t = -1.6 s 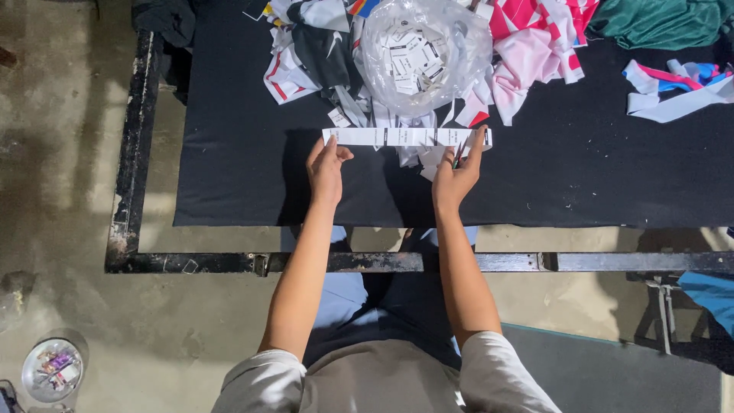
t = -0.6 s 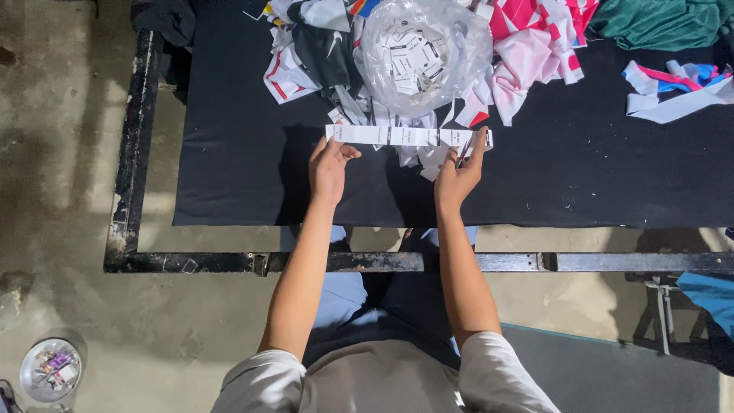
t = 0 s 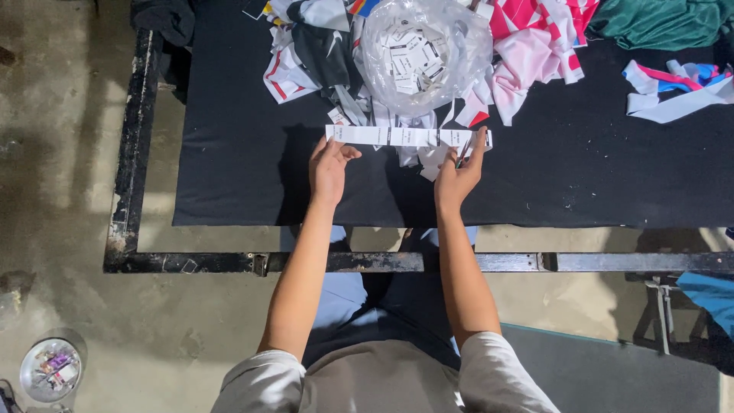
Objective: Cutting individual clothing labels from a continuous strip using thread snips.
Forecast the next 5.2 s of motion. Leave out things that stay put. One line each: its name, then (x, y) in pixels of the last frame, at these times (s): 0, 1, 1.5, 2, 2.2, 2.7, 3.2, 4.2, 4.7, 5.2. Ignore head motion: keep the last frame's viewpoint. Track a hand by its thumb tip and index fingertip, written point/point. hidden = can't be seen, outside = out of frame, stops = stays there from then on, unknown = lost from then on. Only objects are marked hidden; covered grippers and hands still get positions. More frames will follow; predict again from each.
thread snips: (461, 155) (420, 172) (391, 173) (407, 170) (413, 169) (383, 186) (381, 185) (401, 173) (407, 172) (425, 164)
long white label strip: (408, 137) (413, 157) (419, 155) (413, 141) (396, 147) (385, 161) (397, 151) (391, 157) (393, 165) (404, 162)
left hand: (332, 140)/(338, 129) (379, 158)/(370, 131) (385, 168)/(385, 163) (369, 156)/(371, 155) (358, 149)/(360, 140) (369, 155)/(369, 144) (376, 162)/(379, 143) (381, 165)/(378, 141) (384, 164)/(382, 144) (390, 173)/(390, 155)
right hand: (456, 155)/(487, 129) (411, 164)/(417, 133) (382, 178)/(400, 131) (445, 148)/(472, 127) (405, 161)/(414, 136) (379, 190)/(384, 142) (376, 194)/(378, 144) (392, 170)/(408, 133) (408, 169)/(421, 129) (422, 154)/(440, 125)

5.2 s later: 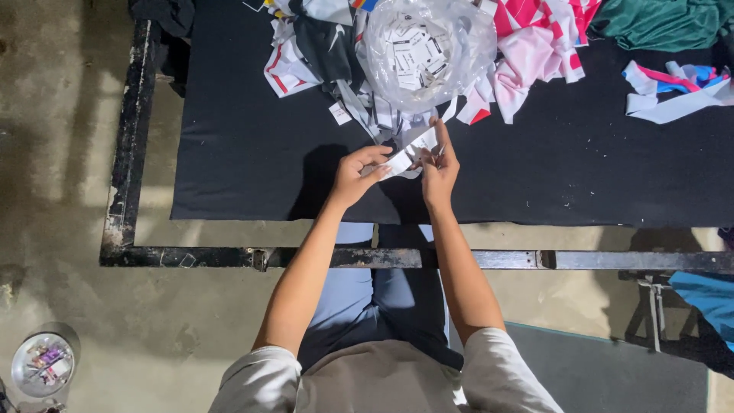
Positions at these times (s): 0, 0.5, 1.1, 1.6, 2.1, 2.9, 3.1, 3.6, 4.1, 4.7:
thread snips: (425, 159) (443, 156) (502, 155) (472, 155) (440, 154) (416, 163) (413, 160) (418, 152) (409, 150) (396, 163)
long white label strip: (405, 157) (401, 163) (421, 148) (403, 149) (402, 160) (383, 167) (378, 165) (378, 166) stops
left hand: (391, 168)/(391, 150) (394, 170)/(392, 148) (376, 157)/(374, 140) (371, 150)/(370, 134) (389, 164)/(389, 143) (379, 158)/(375, 139) (378, 158)/(372, 135) (380, 158)/(377, 133) (379, 157)/(380, 138) (385, 162)/(387, 143)
right hand: (423, 150)/(442, 120) (420, 154)/(426, 123) (482, 140)/(497, 121) (400, 169)/(404, 130) (417, 153)/(404, 137) (389, 166)/(384, 162) (392, 163)/(390, 156) (410, 161)/(417, 145) (420, 142)/(411, 169) (402, 152)/(406, 178)

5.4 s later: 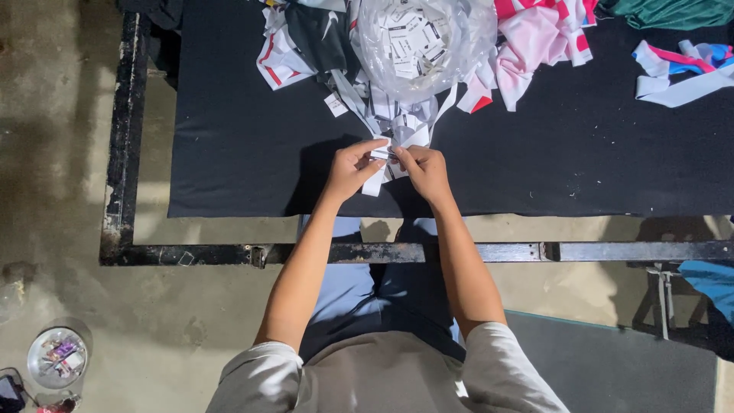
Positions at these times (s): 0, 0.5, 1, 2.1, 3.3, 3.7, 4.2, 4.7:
thread snips: (388, 154) (388, 155) (389, 155) (387, 158) (412, 147) (424, 141) stops
left hand: (384, 160)/(388, 139) (385, 161)/(388, 140) (385, 162)/(389, 140) (386, 162)/(390, 142) (387, 161)/(381, 138) (394, 164)/(386, 147) (383, 154)/(381, 149) (377, 146)/(371, 143)
right hand: (395, 146)/(401, 172) (393, 147)/(401, 173) (391, 147)/(398, 169) (389, 150)/(394, 167) (395, 154)/(399, 157) (405, 144)/(410, 152) (409, 142)/(416, 150) (413, 153)/(417, 153)

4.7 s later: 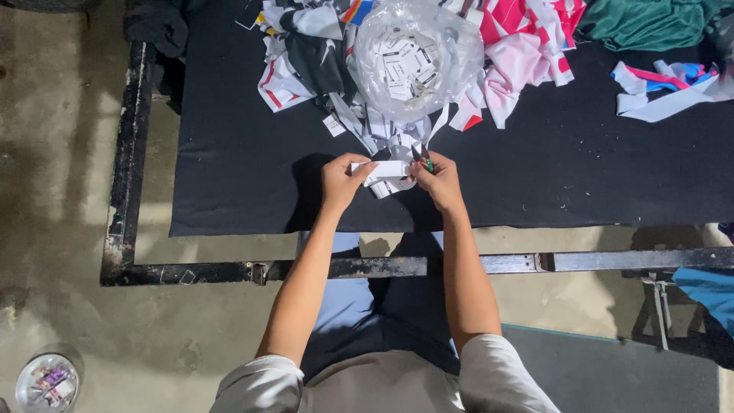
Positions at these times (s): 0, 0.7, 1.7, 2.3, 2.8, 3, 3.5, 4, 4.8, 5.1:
thread snips: (424, 159) (464, 82) (422, 64) (430, 57) (396, 179) (384, 185) (394, 180) (417, 169) (405, 173) (409, 171)
long white label strip: (388, 184) (397, 171) (395, 170) (394, 168) (378, 168) stops
short white label piece: (385, 169) (429, 87) (405, 70) (407, 58) hidden hidden hidden hidden hidden hidden
left hand: (374, 163)/(368, 160) (371, 152)/(368, 156) (362, 149)/(362, 155) (360, 151)/(361, 155) (360, 154)/(361, 141) (362, 157)/(361, 143) (366, 162)/(366, 146) (367, 164)/(367, 147) (372, 170)/(374, 148) (364, 165)/(364, 144)
right hand: (409, 169)/(413, 169) (445, 86)/(446, 87) (413, 74)/(421, 68) (429, 60)/(422, 53) (389, 182)/(382, 152) (372, 187)/(366, 152) (373, 178)/(362, 167) (395, 170)/(388, 151) (378, 173)/(373, 156) (388, 169)/(383, 148)

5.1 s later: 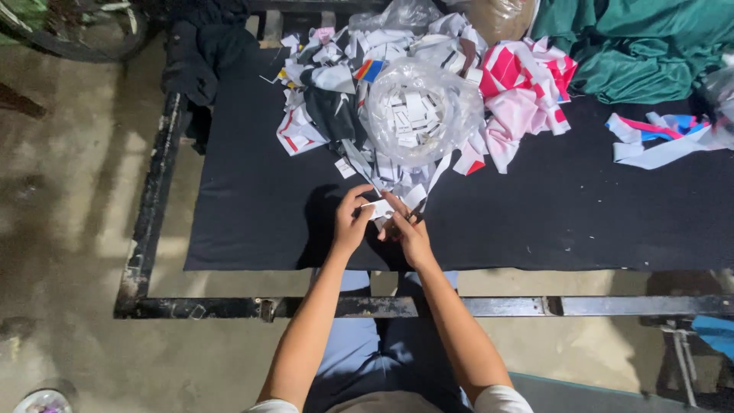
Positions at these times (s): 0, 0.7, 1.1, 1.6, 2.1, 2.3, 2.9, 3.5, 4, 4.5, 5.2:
thread snips: (415, 213) (432, 213) (431, 212) (422, 213) (432, 211) (452, 202) (484, 201) (460, 196) (435, 203) (406, 210) (408, 201)
long white label strip: (382, 209) (382, 194) (380, 194) (388, 201) (390, 200) (394, 190) (402, 183) (390, 200) (389, 202) (378, 208) (377, 207)
left hand: (373, 206)/(373, 187) (337, 196)/(335, 185) (338, 193)/(331, 186) (383, 212)/(382, 191) (376, 207)/(379, 194) (363, 201)/(370, 189) (334, 191)/(345, 181) (323, 206)/(308, 181) (366, 206)/(359, 179) (388, 213)/(394, 210) (381, 200)/(383, 199)
right hand: (395, 211)/(390, 192) (417, 204)/(416, 184) (415, 205)/(416, 183) (401, 210)/(396, 187) (410, 207)/(409, 182) (429, 198)/(431, 175) (466, 187)/(477, 170) (449, 195)/(449, 176) (415, 208)/(411, 194) (410, 205)/(398, 188) (406, 210)/(419, 203)

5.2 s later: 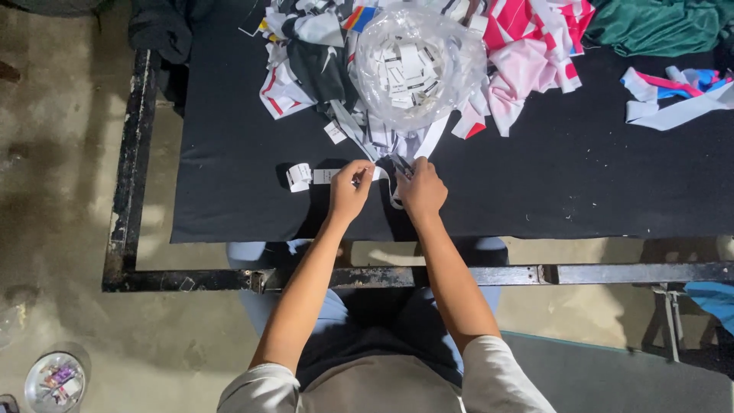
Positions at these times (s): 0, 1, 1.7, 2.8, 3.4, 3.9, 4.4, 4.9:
thread snips: (403, 168) (430, 163) (417, 168) (473, 169) (437, 173) (405, 179) (400, 182) (413, 173)
long white label strip: (369, 174) (373, 175) (370, 177) (376, 159) (378, 177) (371, 173) (364, 171) (375, 175)
left hand: (373, 167)/(375, 166) (398, 188)/(390, 153) (385, 183)/(374, 152) (330, 158)/(324, 145) (387, 187)/(378, 155) (361, 171)/(355, 148) (351, 165)/(340, 143) (379, 183)/(377, 148)
right hand: (401, 178)/(415, 169) (411, 161)/(408, 154) (397, 173)/(391, 162) (461, 153)/(460, 137) (419, 167)/(405, 146) (380, 177)/(383, 170) (373, 183)/(370, 187) (391, 172)/(382, 171)

